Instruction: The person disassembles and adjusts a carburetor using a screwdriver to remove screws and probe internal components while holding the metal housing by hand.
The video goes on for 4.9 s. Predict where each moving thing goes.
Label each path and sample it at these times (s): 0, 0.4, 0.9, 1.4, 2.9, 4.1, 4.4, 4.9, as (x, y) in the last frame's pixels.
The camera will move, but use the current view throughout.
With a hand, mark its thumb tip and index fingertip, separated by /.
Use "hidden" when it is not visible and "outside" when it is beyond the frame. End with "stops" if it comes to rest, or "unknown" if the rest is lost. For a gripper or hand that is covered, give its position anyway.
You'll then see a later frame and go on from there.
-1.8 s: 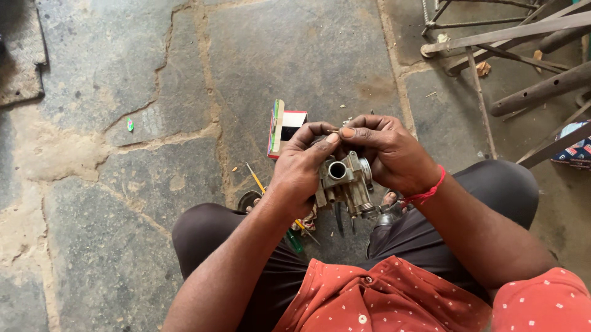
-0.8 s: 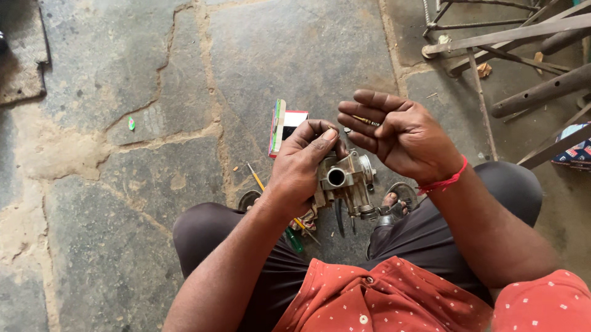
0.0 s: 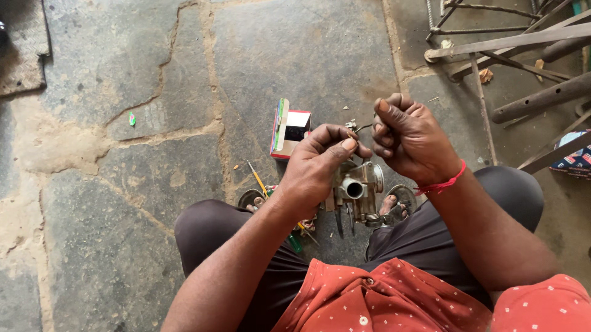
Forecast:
metal carburetor body: (356, 191) (358, 188) (360, 189) (361, 191) (359, 182) (359, 178) (354, 165) (334, 136)
small brass screw with spring: (369, 119) (369, 119) (357, 130) (355, 137) (362, 134) (356, 129) (373, 117) (350, 158)
left hand: (349, 142)/(356, 139) (349, 139)/(356, 138) (354, 143)/(360, 143) (356, 144)/(362, 143) (351, 137)/(356, 132) (348, 132)/(358, 129) (329, 120)/(346, 123) (303, 104)/(317, 105)
right hand: (388, 101)/(385, 108) (383, 113)/(366, 110) (372, 126)/(363, 121) (369, 129)/(360, 127) (370, 141)/(367, 133) (360, 142)/(361, 118) (378, 133)/(379, 108) (359, 171)/(355, 154)

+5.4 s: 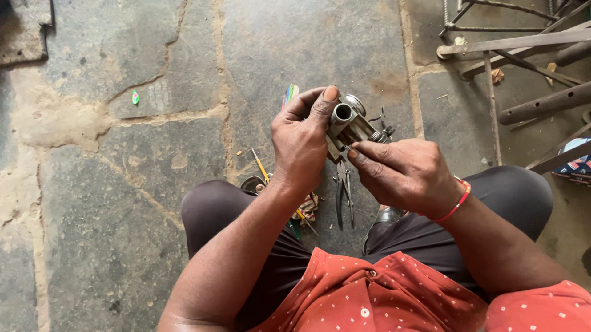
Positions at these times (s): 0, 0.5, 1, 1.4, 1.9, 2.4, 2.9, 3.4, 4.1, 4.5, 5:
small brass screw with spring: (349, 148) (349, 144) (352, 144) (352, 148) (349, 147) (349, 147) (347, 145) (347, 144) (347, 139) (361, 131) (387, 129)
left hand: (329, 95)/(334, 92) (337, 97)/(332, 88) (339, 98)/(337, 90) (342, 101)/(347, 98) (341, 102)/(347, 99) (339, 100)/(347, 99) (336, 99)/(344, 97) (323, 91)/(332, 93) (322, 87)/(335, 89) (348, 113)/(344, 97) (352, 130)/(347, 108)
right hand: (361, 163)/(353, 155) (365, 161)/(353, 151) (373, 161)/(353, 149) (371, 164)/(354, 155) (358, 167)/(352, 151) (358, 166)/(353, 153) (357, 162)/(350, 150) (361, 158)/(357, 147) (359, 149)/(359, 136) (374, 140)/(373, 128) (399, 131)/(396, 122)

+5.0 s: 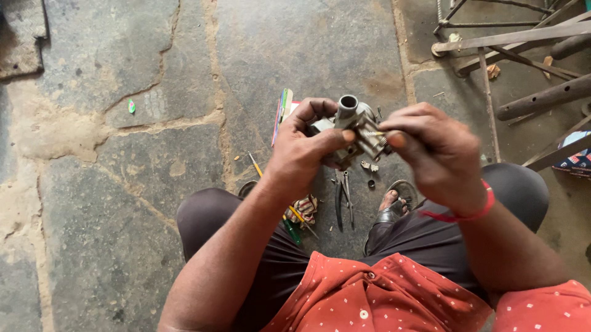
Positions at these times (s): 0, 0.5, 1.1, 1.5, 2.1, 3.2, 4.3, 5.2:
metal carburetor body: (354, 131) (350, 200) (354, 190) (361, 192) (359, 175) (353, 141) stops
small brass screw with spring: (378, 134) (371, 137) (383, 141) (375, 134) (363, 124) (348, 164) stops
left hand: (345, 136)/(340, 113) (350, 130)/(369, 143) (346, 123)/(355, 139) (352, 125)/(360, 142) (331, 111)/(356, 132) (333, 109)/(340, 122) (332, 111)/(340, 121) (327, 109)/(336, 116)
right hand: (389, 136)/(387, 127) (382, 141)/(378, 131) (397, 140)/(391, 133) (392, 116)/(378, 116) (373, 126)/(371, 121) (358, 176)/(351, 161) (360, 178)/(353, 166) (370, 183)/(357, 162)

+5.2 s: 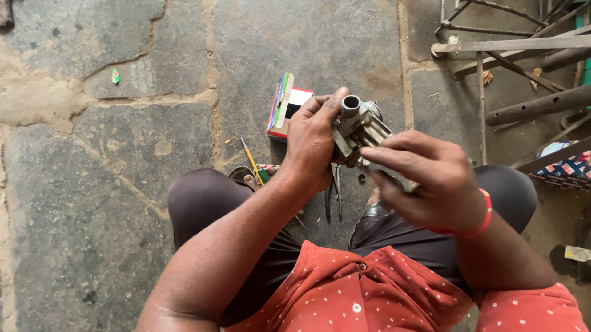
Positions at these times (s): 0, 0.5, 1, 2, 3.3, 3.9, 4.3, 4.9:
small brass screw with spring: (361, 151) (407, 130) (372, 143) (361, 147) stops
left hand: (339, 92)/(346, 101) (327, 83)/(336, 95) (322, 82)/(332, 94) (342, 92)/(347, 103) stops
right hand: (380, 171)/(370, 149) (439, 132)/(419, 123) (383, 161)/(380, 145) (370, 157)/(377, 115) (366, 156)/(367, 142) (369, 157)/(367, 139) (367, 154)/(365, 143) (365, 155)/(365, 143)

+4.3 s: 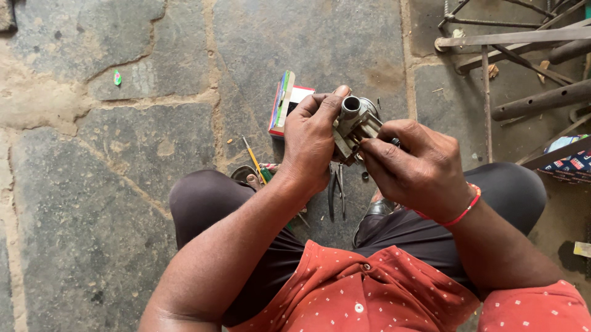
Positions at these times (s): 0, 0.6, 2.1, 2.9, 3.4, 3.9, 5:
left hand: (339, 88)/(345, 101) (340, 90)/(344, 101) (337, 82)/(345, 92) (332, 83)/(341, 102) (349, 99)/(345, 91) (356, 105)/(348, 93) (359, 103)/(346, 89)

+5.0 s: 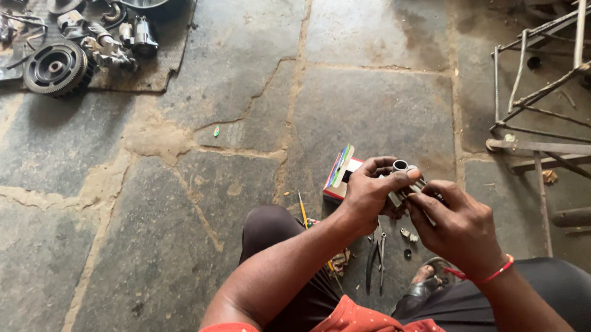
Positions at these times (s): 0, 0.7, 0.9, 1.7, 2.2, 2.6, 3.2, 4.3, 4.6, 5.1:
metal carburetor body: (403, 187) (401, 190) (402, 189) (396, 189) (396, 192) (393, 189) (395, 187) (398, 175) (399, 177) (400, 179)
left hand: (410, 174)/(400, 165) (408, 172)/(398, 166) (409, 175)/(400, 166) (404, 172)/(393, 164) (405, 181)/(389, 167) (403, 174)/(389, 164) (399, 169)/(391, 162) (395, 158)/(398, 155) (398, 160)/(400, 159) (400, 163)/(402, 163)
right hand: (412, 210)/(411, 197) (411, 210)/(413, 194) (414, 209)/(414, 198) (412, 209)/(410, 190) (410, 209)/(410, 194) (410, 205)/(406, 190) (422, 200)/(424, 184) (411, 192)/(444, 174) (406, 190)/(433, 177) (403, 193)/(421, 181)

